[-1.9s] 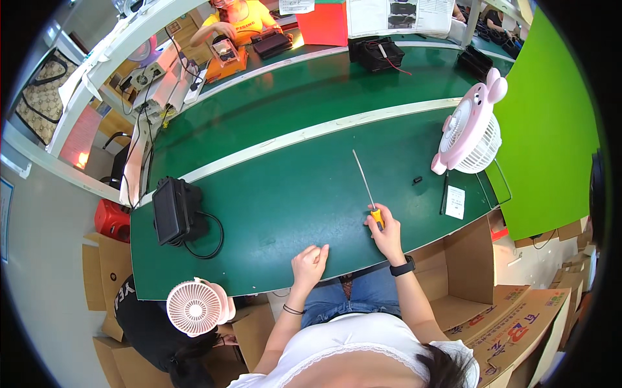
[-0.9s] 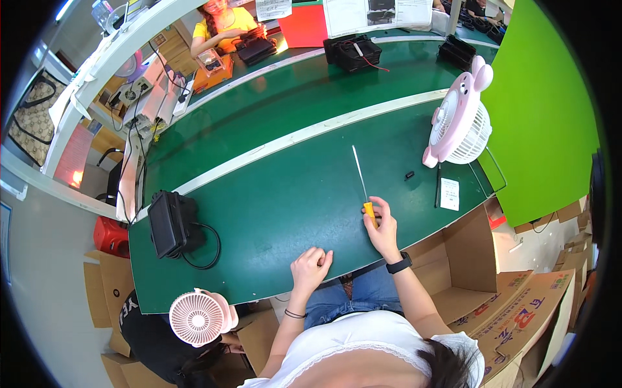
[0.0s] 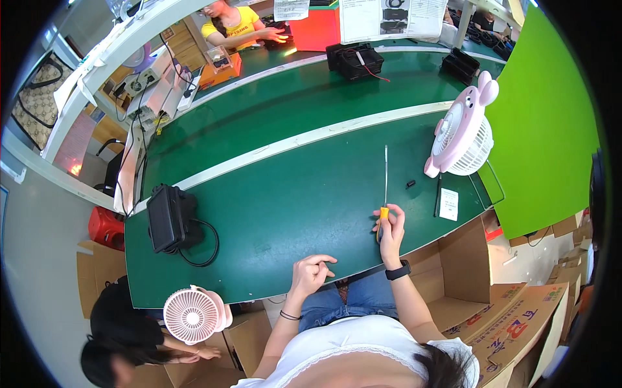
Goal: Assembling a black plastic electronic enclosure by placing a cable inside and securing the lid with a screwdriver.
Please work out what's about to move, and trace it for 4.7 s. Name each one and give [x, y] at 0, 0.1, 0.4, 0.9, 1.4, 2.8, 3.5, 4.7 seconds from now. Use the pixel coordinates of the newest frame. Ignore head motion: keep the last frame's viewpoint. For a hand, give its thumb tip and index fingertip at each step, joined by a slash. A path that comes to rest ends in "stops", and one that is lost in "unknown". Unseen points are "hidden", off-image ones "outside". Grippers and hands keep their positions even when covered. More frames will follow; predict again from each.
yellow-handled screwdriver: [385, 202] [389, 202] [387, 201] [384, 202] [368, 206] [321, 99] [314, 222] [381, 211]
black plastic enclosure with hinged lid: [355, 60] [355, 60] [355, 60] [355, 60] [355, 60] [327, 61] [356, 177] [339, 272]
coiled black cable: hidden hidden hidden hidden hidden hidden [326, 161] [329, 260]
left hand: [324, 261]/[329, 270] [321, 263]/[329, 268] [304, 262]/[316, 269] [298, 261]/[306, 274] [304, 260]/[312, 270] [320, 263]/[321, 275] [288, 248]/[289, 245] [306, 245]/[300, 229]
right hand: [383, 216]/[387, 204] [387, 215]/[391, 204] [386, 214]/[389, 203] [383, 215]/[386, 204] [362, 220]/[370, 211] [324, 109]/[328, 101] [323, 241]/[318, 237] [363, 243]/[368, 213]

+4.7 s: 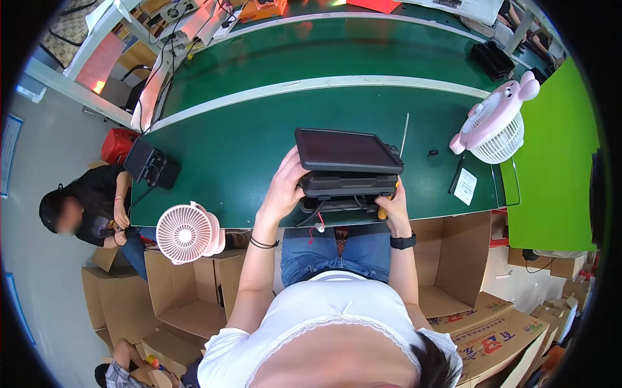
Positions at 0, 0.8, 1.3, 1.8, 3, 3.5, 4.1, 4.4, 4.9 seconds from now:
yellow-handled screwdriver: [398, 170] [394, 179] [395, 183] [391, 180] [399, 172] [379, 119] [418, 154] stops
black plastic enclosure with hinged lid: [348, 175] [333, 167] [332, 166] [328, 165] [325, 163] [326, 165] [332, 164] stops
coiled black cable: [335, 202] [337, 181] [244, 165] [233, 168] stops
left hand: [316, 181]/[314, 162] [329, 184]/[324, 167] [272, 185]/[275, 174] [311, 221]/[314, 216] [343, 198]/[340, 191] [342, 204]/[333, 199] [357, 211]/[339, 208] [353, 207]/[347, 192] [345, 225]/[349, 192]
right hand: [373, 196]/[385, 170] [368, 195]/[381, 185] [370, 197]/[384, 188] [365, 195]/[381, 186] [378, 177]/[389, 175] [362, 129]/[375, 127] [381, 166]/[400, 165] stops

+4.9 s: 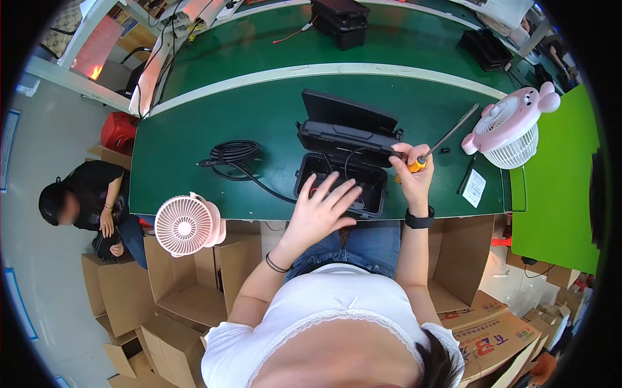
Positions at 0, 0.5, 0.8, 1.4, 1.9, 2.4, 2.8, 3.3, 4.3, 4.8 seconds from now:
yellow-handled screwdriver: [429, 153] [412, 156] [408, 157] [393, 164] [395, 167] [393, 160] [384, 154] [385, 144] [386, 126] [364, 178]
black plastic enclosure with hinged lid: [346, 158] [345, 154] [344, 152] [339, 157] [335, 161] [334, 157] [330, 146] [328, 149] [330, 139] [316, 127]
left hand: [351, 220]/[358, 187] [359, 196]/[327, 163] [356, 199]/[328, 173] [331, 182]/[289, 163] [325, 180]/[292, 161] [328, 175]/[295, 155] [327, 161]/[294, 148] [330, 170]/[296, 160] [305, 141]/[281, 122] [298, 142]/[270, 131]
right hand: [391, 159]/[410, 160] [375, 176]/[399, 164] [371, 188]/[398, 164] [364, 186]/[390, 174] [366, 177]/[387, 178] [367, 171]/[386, 171] [362, 165]/[378, 164] [357, 158]/[374, 157] [365, 136]/[380, 137] [371, 187]/[371, 177]

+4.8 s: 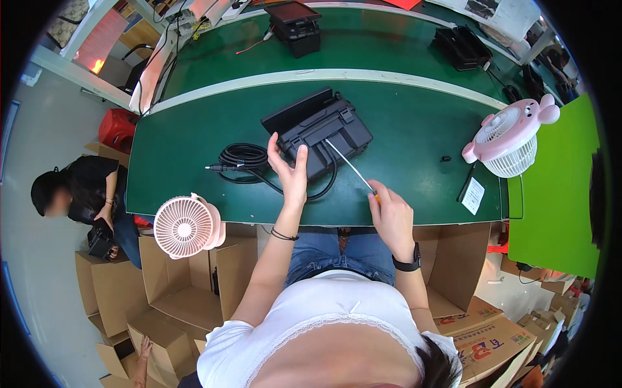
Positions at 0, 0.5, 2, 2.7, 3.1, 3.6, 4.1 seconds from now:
yellow-handled screwdriver: [367, 184] [363, 181] [377, 206] [398, 148] [403, 151] [399, 157] [401, 161]
black plastic enclosure with hinged lid: [321, 132] [320, 132] [322, 150] [325, 172] [279, 125] [177, 111] [181, 111]
black plastic enclosure with hinged lid: [294, 28] [294, 28] [294, 28] [294, 28] [294, 28] [294, 28] [259, 11]
coiled black cable: [244, 161] [244, 161] [244, 161] [244, 161] [222, 160] [186, 168] [186, 169]
left hand: [303, 146]/[274, 134] [304, 147]/[275, 135] [312, 177]/[277, 150] [317, 212]/[303, 183] [290, 163]/[252, 139] [203, 121]/[170, 128] [277, 53]/[258, 41]
right hand: [374, 193]/[374, 183] [369, 196]/[370, 185] [380, 220]/[376, 215] [376, 153]/[387, 156] [385, 155]/[392, 158] [382, 160]/[387, 164] [384, 165]/[389, 169]

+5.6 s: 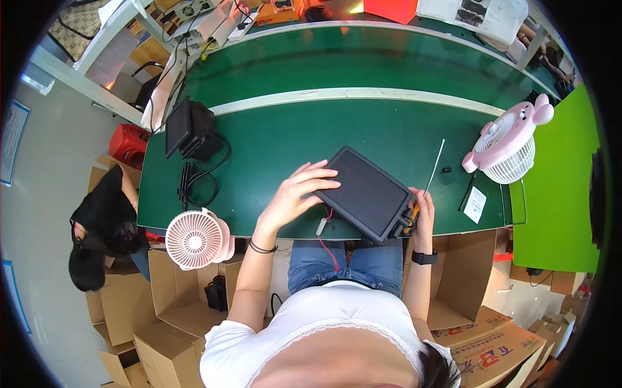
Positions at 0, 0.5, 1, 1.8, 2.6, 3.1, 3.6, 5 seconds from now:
yellow-handled screwdriver: [425, 193] [407, 195] [401, 194] [400, 190] [398, 190] [398, 192] [392, 151] [394, 186]
black plastic enclosure with hinged lid: [364, 194] [352, 197] [347, 186] [347, 179] [346, 177] [346, 181] [344, 187] [336, 180]
coiled black cable: hidden [345, 219] [354, 208] [274, 189] stops
left hand: [320, 199]/[338, 182] [319, 169]/[309, 152] [341, 207]/[339, 182] [301, 222]/[312, 216] [327, 233]/[326, 227] [340, 216]/[344, 189] [344, 237]/[366, 213] [323, 213]/[321, 211]
right hand: [420, 190]/[415, 194] [389, 215]/[399, 200] [380, 209]/[394, 200] [382, 207]/[395, 196] [381, 208]/[394, 197] [380, 211]/[393, 198] [379, 162]/[392, 158] [368, 206]/[391, 194]

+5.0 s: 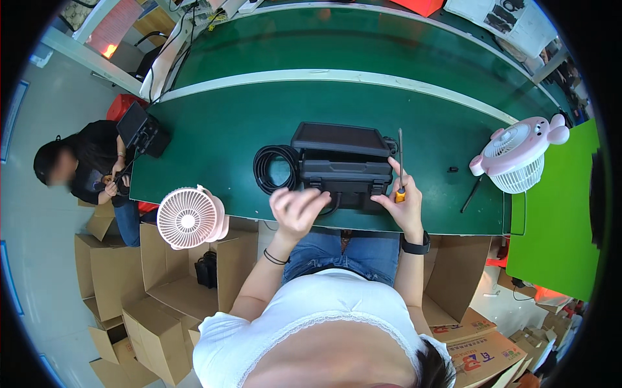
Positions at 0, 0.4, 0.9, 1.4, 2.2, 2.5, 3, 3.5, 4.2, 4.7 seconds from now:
yellow-handled screwdriver: [401, 179] [402, 176] [408, 180] [402, 183] [396, 167] [399, 168] [398, 158] [396, 159] [393, 156] [403, 181]
black plastic enclosure with hinged lid: [344, 167] [346, 167] [345, 165] [345, 164] [346, 163] [346, 160] [349, 149] [346, 150] [339, 141] [344, 143]
left hand: [326, 199]/[325, 197] [317, 189]/[308, 181] [318, 176]/[304, 163] [319, 175]/[295, 147] [319, 178]/[298, 148] [320, 179]/[299, 147] [323, 163]/[300, 131] [319, 167]/[297, 134] [323, 162]/[293, 139] [354, 150]/[356, 122]
right hand: [372, 196]/[398, 187] [374, 191]/[401, 187] [376, 187]/[400, 189] [374, 189]/[392, 188] [376, 181]/[398, 155] [374, 181]/[394, 155] [375, 165]/[393, 143] [372, 169]/[392, 147] [381, 156]/[386, 141] [404, 193]/[402, 175]

